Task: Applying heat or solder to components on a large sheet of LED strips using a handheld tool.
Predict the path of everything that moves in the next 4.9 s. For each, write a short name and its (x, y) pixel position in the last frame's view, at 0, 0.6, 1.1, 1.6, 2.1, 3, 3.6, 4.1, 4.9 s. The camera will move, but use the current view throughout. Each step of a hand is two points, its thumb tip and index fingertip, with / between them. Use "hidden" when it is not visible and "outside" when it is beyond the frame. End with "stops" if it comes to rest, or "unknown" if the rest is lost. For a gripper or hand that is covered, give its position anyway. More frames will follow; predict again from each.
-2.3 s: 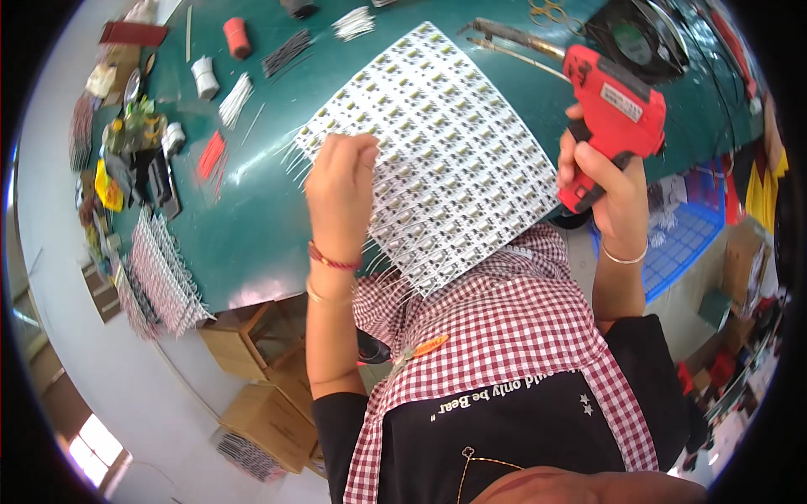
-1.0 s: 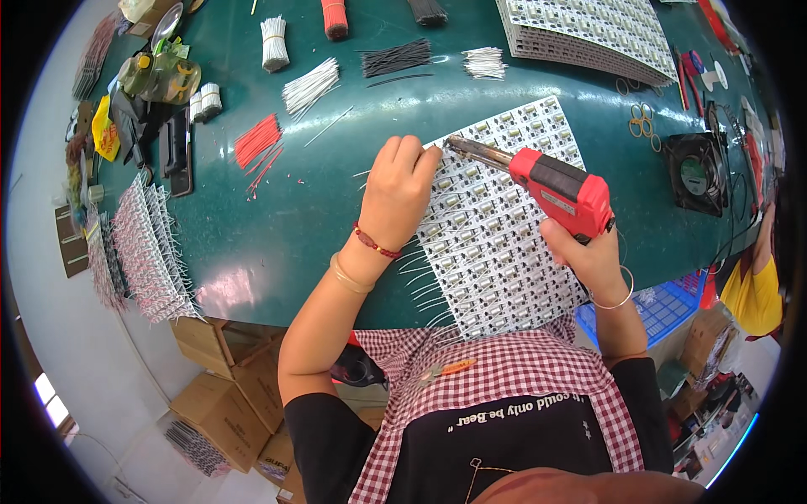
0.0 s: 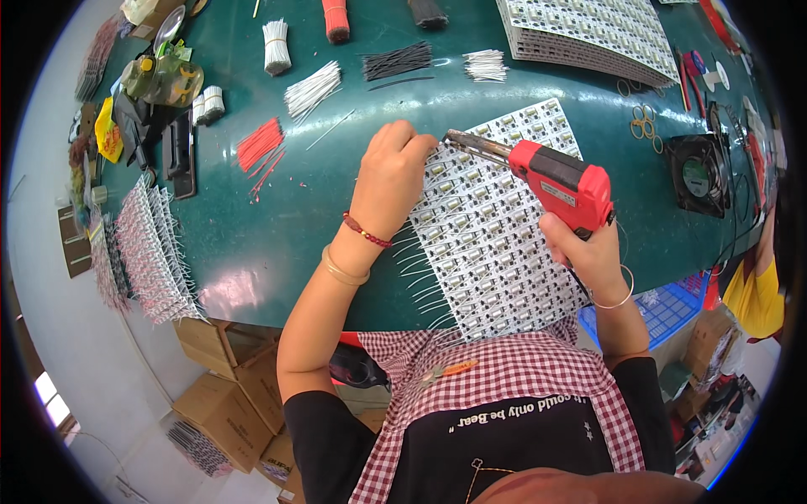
red soldering gun: (565, 186) (571, 188) (670, 194) (689, 217) (697, 229) (590, 205) (591, 221) (575, 265) (598, 306)
small bunch of short white wires: hidden hidden hidden hidden hidden (538, 236) (540, 254) (536, 283) hidden
left hand: (427, 148)/(431, 142) (428, 149)/(434, 145) (483, 97)/(486, 80) (481, 71)/(481, 70) (481, 59)/(484, 57) (525, 238)/(530, 233) (524, 249)/(527, 246) (524, 283)/(523, 280) (493, 305)/(508, 294)
right hand: (539, 222)/(540, 211) (540, 225)/(546, 211) (642, 210)/(639, 192) (662, 228)/(660, 212) (670, 238)/(667, 221) (553, 242)/(553, 226) (556, 248)/(557, 240) (537, 290)/(543, 279) (576, 326)/(572, 299)

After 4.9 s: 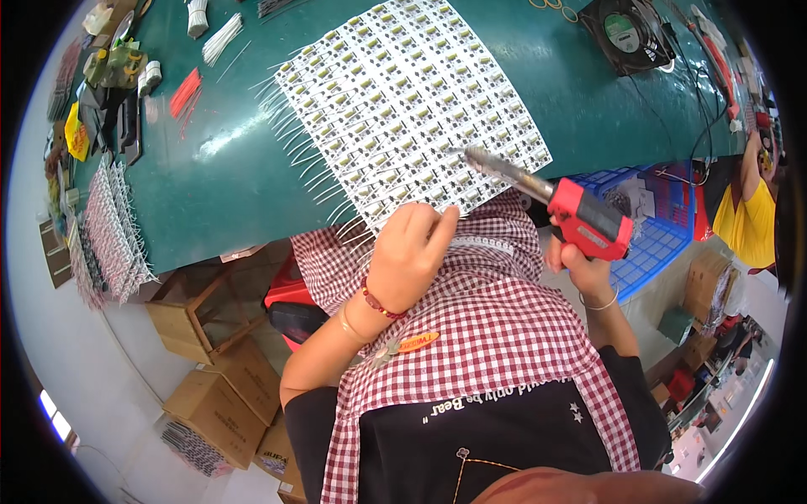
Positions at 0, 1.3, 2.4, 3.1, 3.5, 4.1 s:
red soldering gun: (589, 220) (573, 263) (571, 258) (574, 266) (574, 258) (561, 256)
left hand: (440, 228)/(454, 208) (438, 227)/(450, 207) (421, 223)/(440, 201) (422, 217)/(439, 198) (416, 216)/(434, 193) (417, 216)/(435, 192)
right hand: (562, 249)/(553, 217) (540, 286)/(543, 276) (538, 281)/(540, 270) (538, 288)/(541, 281) (537, 283)/(539, 278) (528, 278)/(533, 267)

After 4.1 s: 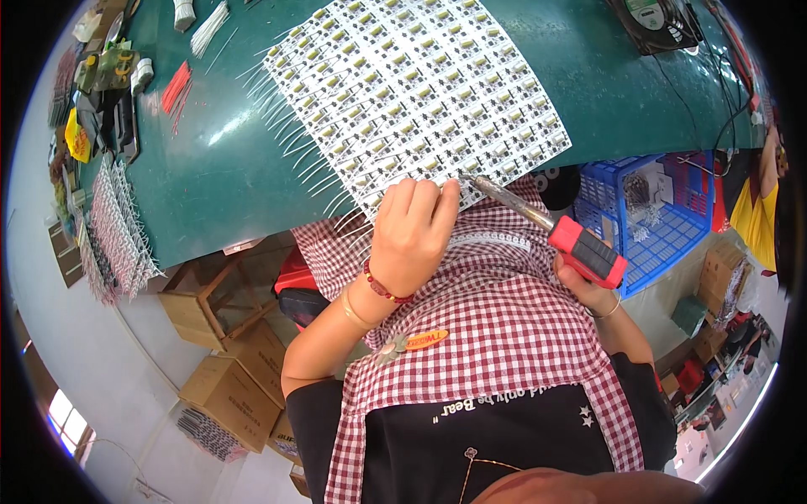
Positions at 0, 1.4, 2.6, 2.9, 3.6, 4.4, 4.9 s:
left hand: (432, 206)/(452, 181) (437, 208)/(451, 185) (428, 192)/(446, 173) (420, 195)/(438, 175) (425, 184)/(442, 171) (407, 184)/(414, 168) (408, 175)/(426, 158)

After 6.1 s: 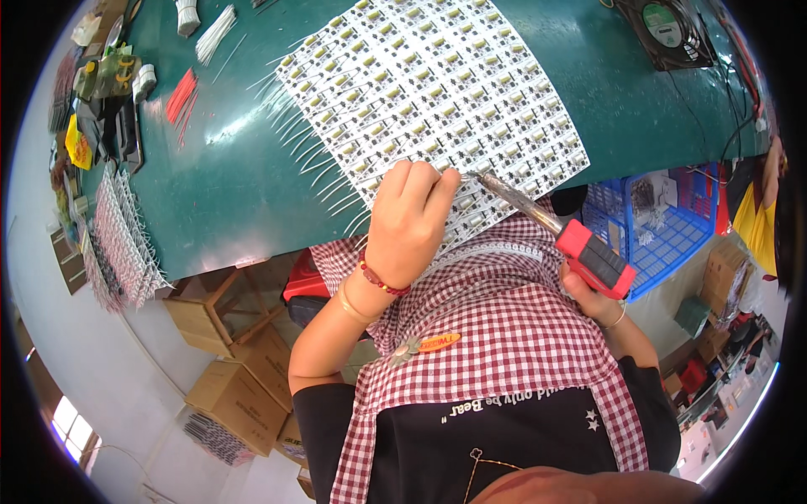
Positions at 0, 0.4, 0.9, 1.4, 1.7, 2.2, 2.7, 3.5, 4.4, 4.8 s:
red soldering gun: (595, 260) (599, 256) (601, 256) (618, 247) (623, 241) (606, 242) (598, 249) (607, 245) (607, 250) (619, 242)
left hand: (432, 193)/(453, 173) (430, 193)/(453, 174) (430, 194)/(453, 174) (433, 194)/(452, 176) (432, 192)/(446, 179) (433, 196)/(449, 177) (435, 196)/(450, 176) (425, 176)/(437, 166) (433, 182)/(441, 160) (430, 173)/(439, 160)
right hand: (558, 281)/(563, 268) (562, 278)/(566, 265) (561, 279)/(566, 268) (580, 272)/(571, 246) (586, 267)/(577, 232) (569, 268)/(564, 255) (562, 272)/(566, 259) (563, 270)/(565, 259) (563, 276)/(565, 263) (575, 268)/(569, 244)

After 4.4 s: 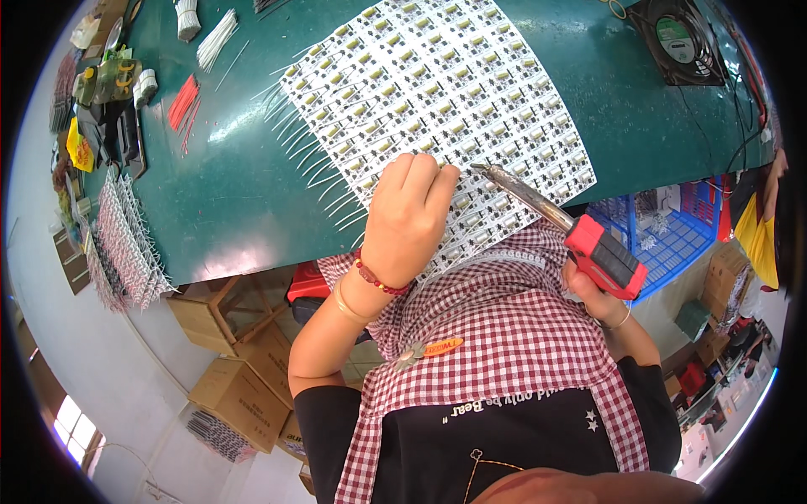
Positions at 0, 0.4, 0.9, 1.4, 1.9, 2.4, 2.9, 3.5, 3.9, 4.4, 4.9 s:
left hand: (440, 193)/(449, 172) (438, 184)/(447, 172) (435, 195)/(447, 169) (440, 183)/(451, 169) (436, 190)/(450, 174) (434, 190)/(450, 175) (437, 191)/(451, 175) (422, 201)/(440, 185) (432, 177)/(445, 164) (432, 170)/(446, 163) (433, 170)/(448, 161)
right hand: (563, 282)/(566, 269) (576, 275)/(570, 251) (561, 270)/(559, 254) (559, 274)/(561, 263) (565, 273)/(566, 262) (559, 276)/(562, 264) (559, 273)/(562, 261) (568, 270)/(567, 255) (562, 269)/(562, 255) (557, 275)/(560, 260) (561, 275)/(564, 264)

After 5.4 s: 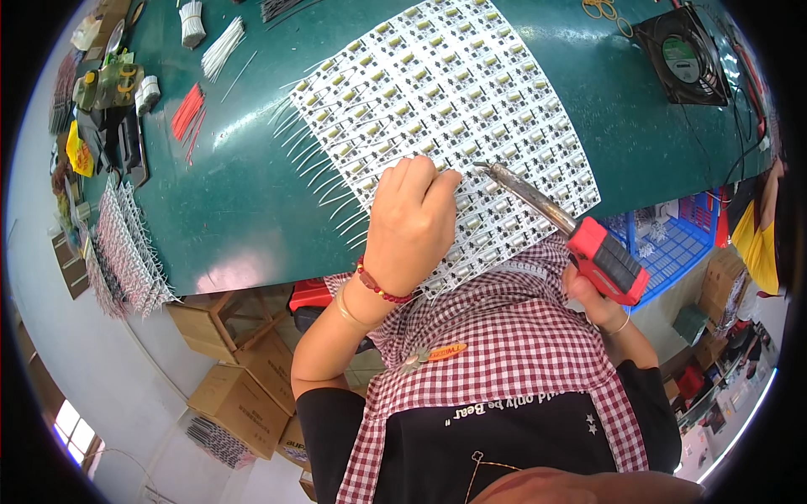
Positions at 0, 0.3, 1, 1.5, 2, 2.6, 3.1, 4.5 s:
red soldering gun: (608, 261) (623, 249) (598, 249) (605, 251) (663, 183) (655, 173) (670, 179) (567, 171)
small bunch of short white wires: hidden hidden hidden hidden hidden outside outside (513, 207)
left hand: (440, 187)/(455, 179) (430, 199)/(443, 187) (438, 183)/(451, 172) (441, 184)/(452, 173) (393, 184)/(397, 174) outside outside (506, 215)/(509, 203)
right hand: (564, 286)/(564, 274) (588, 279)/(579, 232) (560, 275)/(560, 258) (565, 276)/(566, 261) (655, 201)/(626, 175) (641, 193)/(617, 172) (655, 198)/(631, 174) (518, 210)/(523, 193)

